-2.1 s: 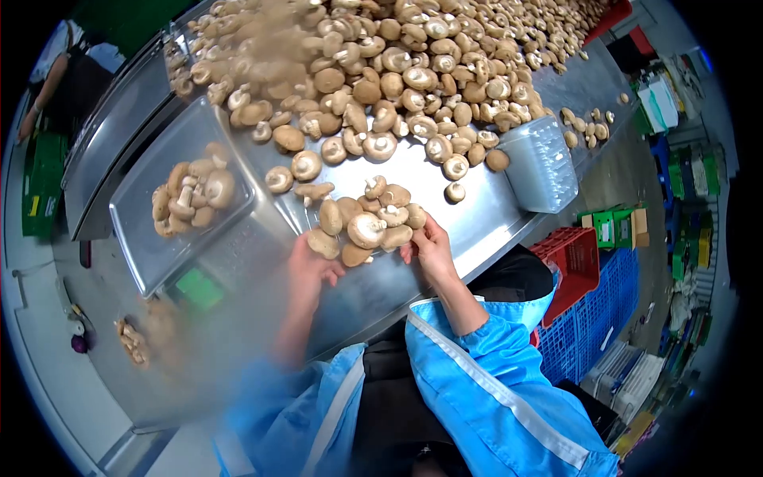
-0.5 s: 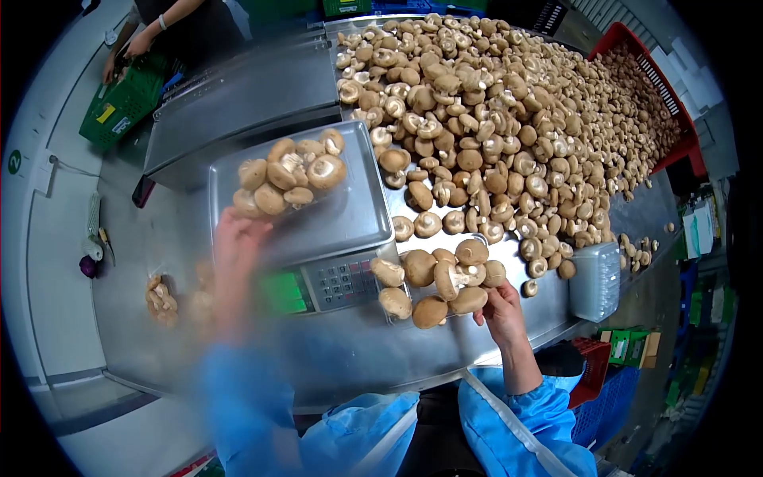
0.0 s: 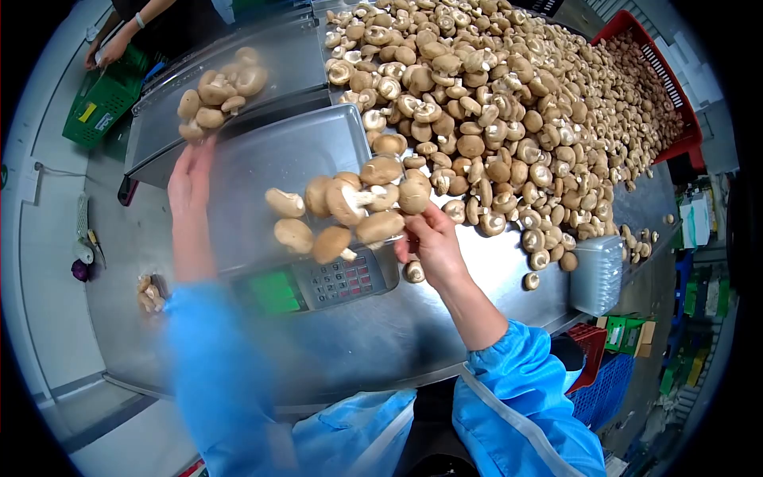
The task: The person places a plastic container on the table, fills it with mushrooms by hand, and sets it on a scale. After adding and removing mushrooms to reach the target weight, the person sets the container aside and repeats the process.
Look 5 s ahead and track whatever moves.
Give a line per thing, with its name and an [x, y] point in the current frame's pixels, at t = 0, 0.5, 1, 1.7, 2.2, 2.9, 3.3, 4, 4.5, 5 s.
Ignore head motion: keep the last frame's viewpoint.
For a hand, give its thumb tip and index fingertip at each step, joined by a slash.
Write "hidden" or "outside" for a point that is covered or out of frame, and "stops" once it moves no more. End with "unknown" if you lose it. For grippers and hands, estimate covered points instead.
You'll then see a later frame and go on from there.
clear plastic tray of mushrooms: [349, 207] [310, 205] stops
clear plastic tray of mushrooms: hidden hidden hidden hidden hidden [616, 271] [574, 321] [469, 285] [497, 209] [477, 267]
left hand: [189, 147]/[195, 140] [230, 194]/[236, 179] [253, 205]/[234, 171] [250, 232]/[224, 203] [449, 290]/[435, 253] [482, 276]/[483, 241] [532, 318]/[533, 262] [432, 268]/[425, 259] [452, 203]/[457, 185] [430, 282]/[435, 264]
right hand: [404, 215]/[395, 207] [368, 217]/[367, 200] [346, 248]/[352, 179] [411, 241]/[431, 193] [603, 271]/[623, 265] [599, 290]/[626, 278] [552, 340]/[575, 294] [485, 300]/[482, 282] [515, 226]/[511, 216] [501, 287]/[498, 274]

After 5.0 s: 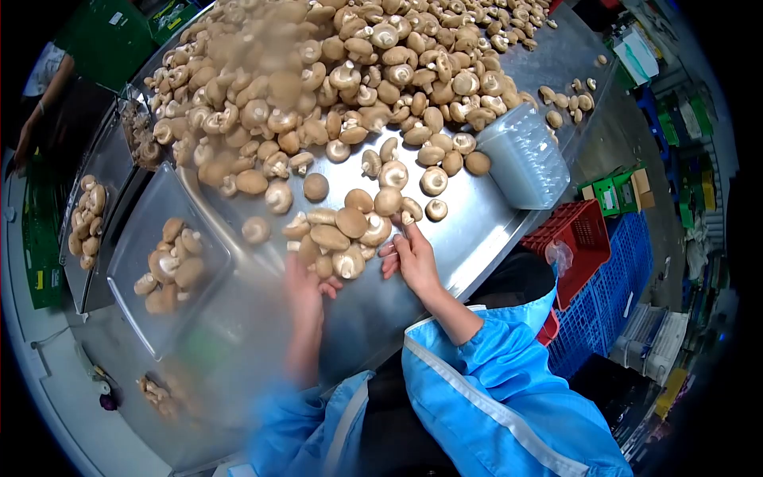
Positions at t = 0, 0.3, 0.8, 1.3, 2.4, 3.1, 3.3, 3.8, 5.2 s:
clear plastic tray of mushrooms: [170, 266] [170, 266] [170, 266] [170, 266] [170, 266] [170, 266] [170, 266] [174, 265] [132, 343]
clear plastic tray of mushrooms: [343, 235] [347, 266] [355, 270] [360, 264] [360, 264] [345, 271] [348, 270] [324, 250] [168, 273]
left hand: [313, 272]/[311, 251] [317, 303]/[313, 287] [345, 271]/[317, 245] [351, 285]/[320, 254] [376, 281]/[363, 244] [260, 335]/[248, 320] [180, 344]/[168, 335] [169, 313]/[167, 303] [144, 370]/[135, 361]
right hand: [397, 236]/[390, 223] [397, 266]/[395, 253] [370, 268]/[372, 232] [367, 279]/[363, 238] [421, 251]/[419, 231] [404, 263]/[405, 257] [409, 256]/[405, 250] [394, 240]/[383, 225] [227, 264]/[223, 248]

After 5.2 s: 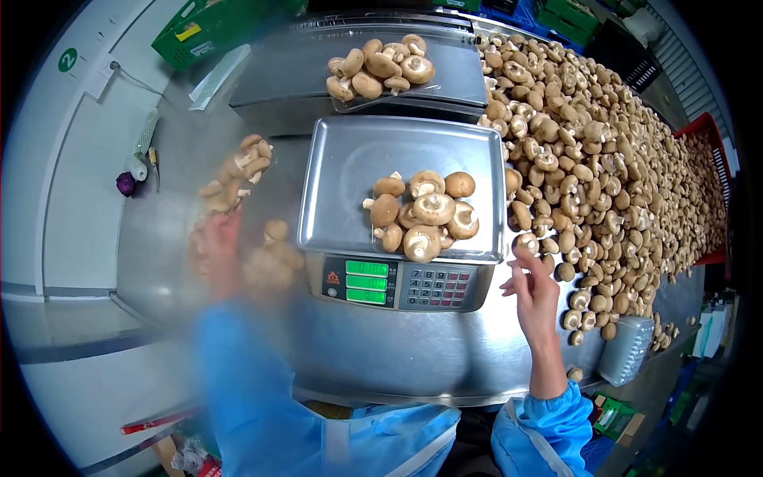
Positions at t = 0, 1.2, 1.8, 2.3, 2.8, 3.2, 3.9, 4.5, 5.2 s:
clear plastic tray of mushrooms: [235, 181] [267, 189] stops
small brown mushroom: [575, 374] [575, 374] [575, 374] [578, 369] [581, 364] [581, 365] [569, 308] hidden hidden
left hand: [227, 217]/[221, 198] [432, 272]/[456, 186] [440, 258]/[455, 179] [414, 253]/[411, 174] [398, 237]/[388, 208] [403, 210]/[427, 173] [524, 299]/[529, 260] [556, 283]/[561, 249] [509, 342]/[525, 314]
right hand: [516, 270]/[515, 254] [513, 353]/[511, 340] [505, 362]/[501, 352] [589, 359]/[599, 348] [574, 366]/[584, 359] [575, 367]/[584, 359] [590, 346]/[599, 337] [589, 359]/[596, 351] [629, 363]/[648, 361]

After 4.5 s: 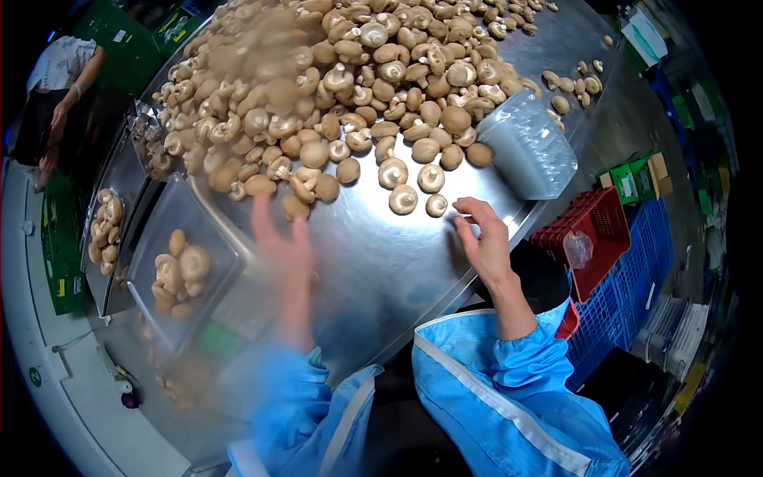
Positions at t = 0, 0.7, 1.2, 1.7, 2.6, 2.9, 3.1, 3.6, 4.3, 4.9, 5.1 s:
clear plastic tray of mushrooms: hidden hidden [537, 134] [412, 268] [350, 307] [345, 266] [330, 215] [307, 141] [356, 262] [356, 267] [350, 268]
left hand: [298, 217]/[261, 195] [342, 291]/[316, 263] [355, 241]/[328, 211] [352, 280]/[314, 242] [321, 333]/[321, 322] [318, 297]/[317, 286] [297, 237]/[300, 231] [282, 177]/[283, 167] [333, 294]/[327, 282] [342, 285]/[323, 257] [361, 280]/[337, 246]
right hand: [460, 220]/[458, 205] [541, 161]/[568, 134] [532, 175]/[561, 133] [429, 297]/[415, 235] [387, 306]/[380, 307] [386, 264]/[378, 249] [373, 210]/[365, 194] [352, 141]/[346, 131] [402, 258]/[395, 239] [421, 274]/[416, 241] [423, 266]/[411, 235]

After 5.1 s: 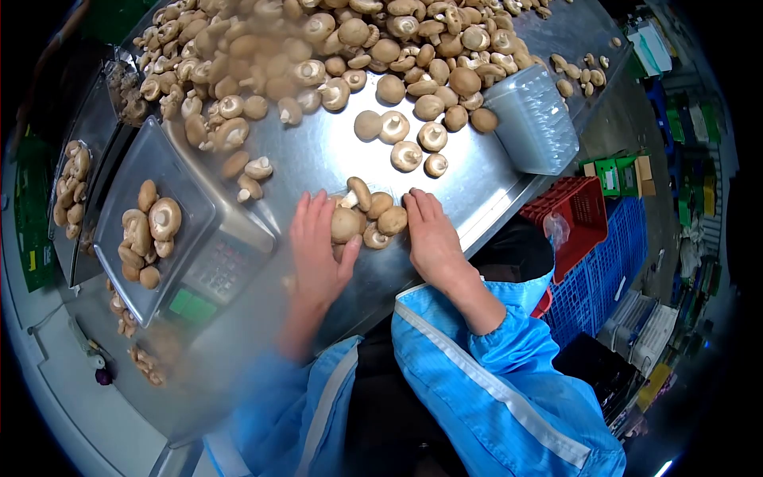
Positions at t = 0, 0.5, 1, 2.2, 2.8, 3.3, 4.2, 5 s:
clear plastic tray of mushrooms: [358, 219] [358, 219] [358, 219] [358, 219] [358, 219] [358, 219] [358, 219] [349, 235]
left hand: [354, 239]/[331, 200] [353, 239]/[335, 201] [357, 235]/[335, 199] [354, 240]/[333, 202] [342, 248]/[316, 205] [307, 255]/[288, 221] [297, 266]/[296, 249] [303, 266]/[295, 241]
right hand: [419, 228]/[410, 194] [370, 199]/[362, 173] [369, 209]/[357, 188] [366, 214]/[358, 188] [373, 218]/[372, 179] [390, 222]/[394, 186] [392, 267]/[393, 232] [390, 245]/[396, 217]

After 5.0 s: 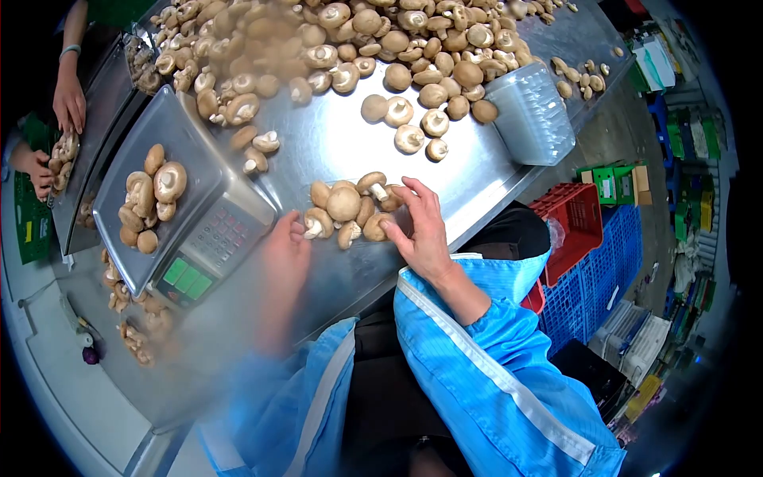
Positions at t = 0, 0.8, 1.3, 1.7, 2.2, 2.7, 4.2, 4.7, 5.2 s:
clear plastic tray of mushrooms: [151, 197] [151, 197] [151, 197] [151, 197] [165, 193] [164, 191] [146, 185] [93, 169] [87, 159]
clear plastic tray of mushrooms: [351, 210] [352, 213] [353, 208] [373, 196] [366, 191] [352, 191] [338, 182] [310, 186] [235, 202]
left hand: [302, 240]/[296, 215] [302, 238]/[298, 216] [301, 236]/[290, 215] [211, 243]/[203, 231] [142, 250]/[142, 251] [142, 251]/[142, 249] [131, 242]/[131, 244] [86, 223]/[88, 214] [87, 209]/[90, 198]
right hand: [391, 218]/[398, 190] [402, 223]/[402, 207] [406, 207]/[398, 188] [424, 196]/[414, 178] [412, 190]/[403, 173] [393, 193]/[384, 173] [369, 182]/[358, 164] [334, 175]/[327, 160] [249, 163]/[240, 156]

